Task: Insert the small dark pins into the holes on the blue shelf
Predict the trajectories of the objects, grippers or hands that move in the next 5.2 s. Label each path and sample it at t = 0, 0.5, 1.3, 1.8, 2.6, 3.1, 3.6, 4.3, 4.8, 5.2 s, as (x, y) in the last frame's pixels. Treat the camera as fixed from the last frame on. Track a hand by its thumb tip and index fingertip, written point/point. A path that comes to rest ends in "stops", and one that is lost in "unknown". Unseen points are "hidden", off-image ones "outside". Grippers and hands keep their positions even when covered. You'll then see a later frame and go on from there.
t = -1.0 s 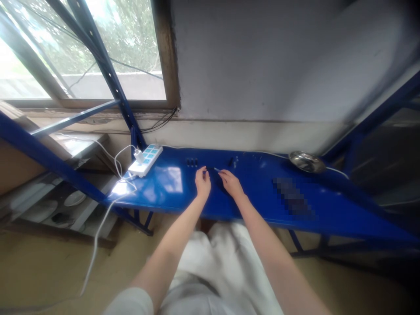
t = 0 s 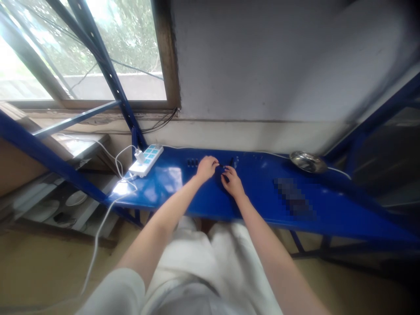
small dark tube: (216, 164) hidden hidden (201, 161) stops
left hand: (217, 163)/(219, 164) (203, 157)/(203, 159) (200, 160)/(202, 160) (200, 161)/(202, 160) (228, 169)/(233, 157) (226, 166)/(228, 166) (212, 172)/(212, 172) (207, 173)/(207, 173) (206, 174)/(207, 173) (208, 175)/(209, 170)
right hand: (223, 176)/(221, 175) (224, 175)/(222, 174) (225, 175)/(222, 174) (225, 174)/(222, 174) (232, 174)/(229, 175) (231, 174)/(234, 169) (228, 170)/(234, 166) (226, 173)/(222, 172) stops

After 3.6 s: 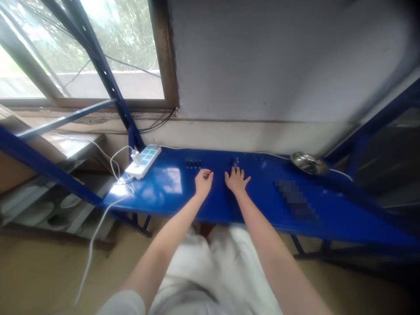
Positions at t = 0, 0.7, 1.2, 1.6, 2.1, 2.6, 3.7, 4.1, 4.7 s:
small dark tube: (206, 176) (201, 179) (201, 180) (205, 178) (206, 180) (214, 177) (215, 168) (205, 164) (206, 164)
left hand: (212, 174)/(211, 174) (205, 175)/(206, 175) (205, 176)/(206, 175) (207, 177)/(208, 172) (208, 176)/(210, 172) (213, 178)/(212, 175) (203, 174)/(204, 173) (198, 174)/(204, 176) (202, 174)/(206, 178)
right hand: (228, 171)/(234, 167) (225, 175)/(221, 174) (224, 176)/(220, 174) (223, 176)/(219, 173) (221, 178)/(217, 173) (220, 179)/(216, 174) (213, 170)/(213, 171) (205, 168)/(206, 169) (229, 168)/(230, 170)

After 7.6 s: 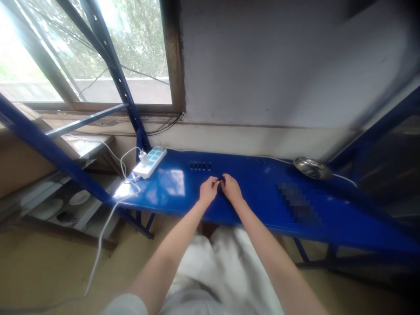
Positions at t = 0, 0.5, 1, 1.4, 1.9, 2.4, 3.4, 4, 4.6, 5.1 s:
small dark tube: (220, 179) (220, 169) (215, 167) (216, 166) (216, 166) (216, 166) (216, 166) (216, 167) (218, 177) (214, 180)
left hand: (218, 182)/(219, 180) (212, 178)/(212, 174) (209, 178)/(210, 177) (207, 177)/(209, 178) (207, 177)/(209, 177) (210, 178)/(212, 182) (210, 178)/(212, 182) (209, 178)/(212, 181) (215, 178)/(207, 169) (214, 181)/(216, 177)
right hand: (224, 180)/(221, 176) (219, 171)/(219, 171) (215, 170)/(215, 170) (215, 170)/(216, 170) (215, 170)/(216, 170) (224, 180)/(222, 180) (221, 178)/(220, 176) (215, 170)/(216, 169) (219, 177)/(217, 175) (225, 180)/(221, 174)

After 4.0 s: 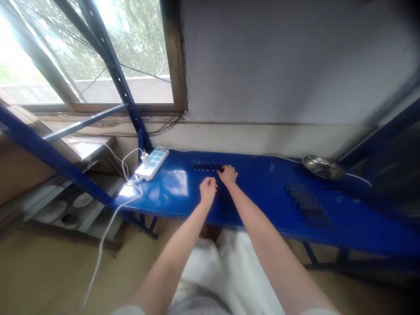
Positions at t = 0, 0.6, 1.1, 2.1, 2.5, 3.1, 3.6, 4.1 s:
small dark tube: (220, 167) (223, 178) (219, 181) (220, 184) (220, 186) (218, 185) (217, 184) (214, 184)
left hand: (214, 179)/(216, 183) (220, 180)/(211, 170) (219, 182)/(221, 179) (222, 182)/(223, 183) (220, 179)/(221, 187) (219, 181)/(220, 179) (218, 179)/(219, 182) (213, 177)/(216, 179)
right hand: (219, 170)/(220, 170) (224, 178)/(222, 176) (231, 181)/(227, 175) (233, 177)/(230, 185) (232, 178)/(229, 185) (232, 178)/(229, 179) stops

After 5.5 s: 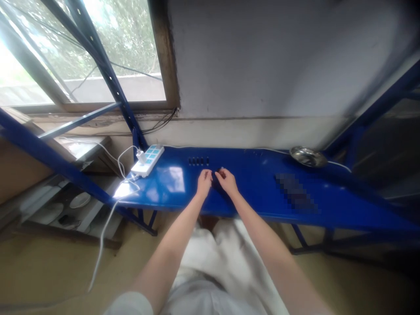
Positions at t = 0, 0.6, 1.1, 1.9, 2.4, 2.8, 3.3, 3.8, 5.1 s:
small dark tube: (208, 161) (208, 161) (208, 161) (208, 161) (208, 161) (208, 161) (209, 162) (207, 170) (212, 174)
small dark tube: (220, 172) (231, 157) stops
right hand: (216, 173)/(218, 177) (229, 159)/(230, 160) (229, 160)/(229, 160) (230, 161)/(231, 160) (231, 162)/(232, 160) (209, 167)/(210, 164) (208, 164)/(209, 164) (220, 170)/(219, 169) (221, 170)/(218, 173)

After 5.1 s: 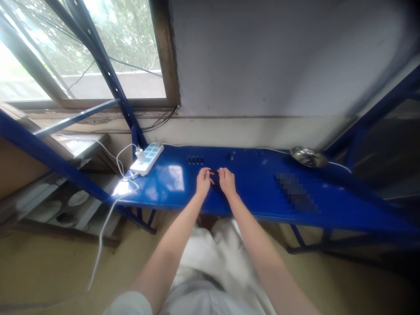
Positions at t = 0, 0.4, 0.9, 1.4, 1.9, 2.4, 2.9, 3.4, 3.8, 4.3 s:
small dark tube: (212, 173) (213, 177) (211, 178) (210, 178) (209, 178) (207, 178) (202, 173) (203, 176) (202, 176) (198, 174)
left hand: (208, 171)/(211, 170) (209, 171)/(212, 174) (207, 170)/(209, 178) (206, 169)/(209, 179) (206, 170)/(208, 177) (204, 170)/(206, 176) (204, 168)/(202, 175) (208, 173)/(208, 177) (206, 173)/(209, 175) (203, 174)/(203, 172)
right hand: (221, 169)/(218, 172) (219, 170)/(219, 177) (217, 171)/(220, 179) (217, 171)/(218, 178) (217, 172)/(216, 178) (215, 173)/(214, 179) (220, 175)/(218, 175) (212, 175)/(211, 177) (207, 179)/(209, 180) (217, 168)/(219, 170)

